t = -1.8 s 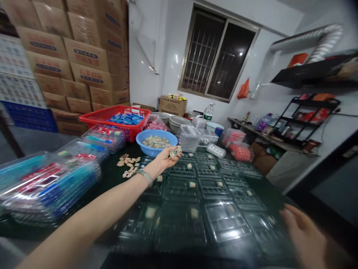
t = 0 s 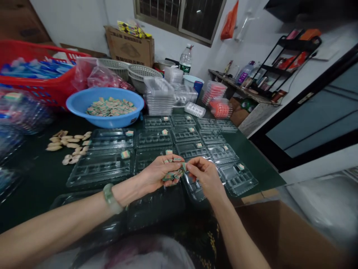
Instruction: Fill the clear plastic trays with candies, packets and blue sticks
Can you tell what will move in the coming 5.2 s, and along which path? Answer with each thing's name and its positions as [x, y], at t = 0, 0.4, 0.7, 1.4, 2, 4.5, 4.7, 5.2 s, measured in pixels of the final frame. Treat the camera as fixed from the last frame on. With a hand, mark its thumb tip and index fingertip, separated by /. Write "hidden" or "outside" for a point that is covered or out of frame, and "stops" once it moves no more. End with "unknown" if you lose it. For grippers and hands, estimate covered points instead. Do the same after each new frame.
handful of green-and-orange packets: [173, 175] [170, 176] [171, 185] [170, 186] [168, 182] hidden hidden [163, 171]
small stack of green-and-orange packets: hidden [184, 167] [177, 176] [172, 177] [182, 176] [228, 145] [229, 145] [225, 147]
left hand: [184, 164]/[184, 162] [182, 170]/[184, 167] [181, 183]/[186, 181] [181, 188]/[181, 189] [180, 178]/[183, 172] unknown
right hand: [188, 165]/[189, 166] [191, 165]/[190, 166] [183, 173]/[183, 176] [183, 176]/[179, 178] [190, 175]/[190, 175] [230, 145]/[228, 144] [230, 143]/[228, 144] [209, 147]/[207, 147]

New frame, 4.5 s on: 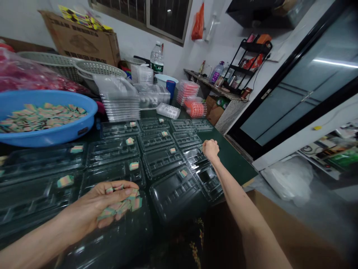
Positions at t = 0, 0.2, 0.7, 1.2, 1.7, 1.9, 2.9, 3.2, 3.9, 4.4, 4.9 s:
handful of green-and-orange packets: hidden hidden [113, 202] [96, 214] [92, 213] [95, 219] [96, 219] [97, 219] [94, 220] [94, 222] [100, 221]
small stack of green-and-orange packets: hidden hidden hidden hidden [118, 187] [110, 197] [118, 194] [119, 193] [112, 203] [121, 197] [123, 197]
right hand: [206, 146]/[204, 146] [206, 145]/[204, 146] [181, 155]/[180, 154] [114, 193]/[119, 194] [120, 186]/[125, 189] [112, 195]/[118, 198] [122, 191]/[126, 189] [124, 189]/[130, 186] [118, 202]/[121, 200] [125, 195]/[125, 195] [129, 194]/[130, 194]

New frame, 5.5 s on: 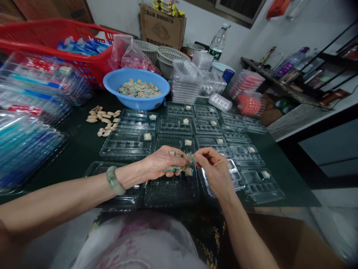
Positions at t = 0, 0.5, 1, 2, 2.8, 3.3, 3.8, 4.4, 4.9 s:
handful of green-and-orange packets: [176, 167] [175, 168] [176, 165] [171, 153] [174, 150] [172, 154] [176, 154] [176, 152] [178, 150]
small stack of green-and-orange packets: [192, 158] [189, 159] [192, 154] [249, 125] [241, 128] [240, 129] stops
left hand: [191, 163]/[190, 164] [189, 167]/[190, 169] [193, 158]/[194, 160] [186, 145]/[183, 147] [186, 139]/[182, 144] [185, 144]/[180, 147] [190, 146]/[183, 148] [184, 145]/[186, 144] [185, 142]/[188, 144]
right hand: [198, 154]/[197, 156] [191, 162]/[190, 157] [195, 157]/[194, 153] [248, 124]/[251, 126] [242, 126]/[244, 127] [242, 127]/[245, 129] [240, 128]/[243, 130] [241, 131]/[243, 130] [306, 183]/[312, 174]

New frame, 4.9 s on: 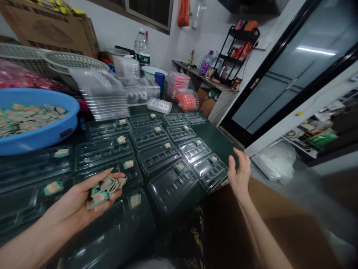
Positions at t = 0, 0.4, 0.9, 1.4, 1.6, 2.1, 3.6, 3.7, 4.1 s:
handful of green-and-orange packets: [106, 191] [126, 194] [104, 214] [89, 228] [85, 223] [83, 221] [82, 223] [82, 224] [83, 233]
small stack of green-and-orange packets: hidden hidden hidden [119, 199] [115, 210] [98, 213] [107, 197] [109, 196] [113, 198]
left hand: [114, 176]/[121, 175] [127, 174]/[140, 181] [99, 186]/[124, 192] [97, 204]/[111, 201] [92, 199]/[105, 196] [89, 199]/[101, 198] [102, 199]/[103, 206] [102, 199]/[103, 205] [108, 207]/[106, 214]
right hand: [232, 158]/[233, 149] [214, 171]/[218, 162] [136, 206]/[131, 208] [126, 197]/[126, 201] [119, 206]/[122, 212] [100, 211]/[102, 214] [109, 202]/[113, 200] [110, 201]/[114, 199] [119, 196]/[119, 197]

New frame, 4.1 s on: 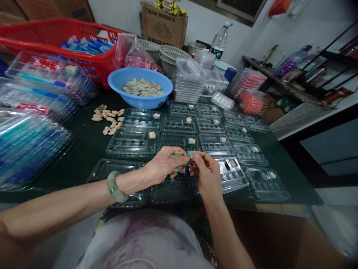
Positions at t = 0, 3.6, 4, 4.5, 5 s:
handful of green-and-orange packets: [177, 164] hidden hidden hidden [179, 144]
small stack of green-and-orange packets: [191, 154] [239, 114] [239, 114] [239, 114] hidden
right hand: [197, 154]/[193, 155] [240, 115]/[242, 114] [239, 116]/[241, 115] [239, 116]/[241, 114] [234, 114]/[232, 110]

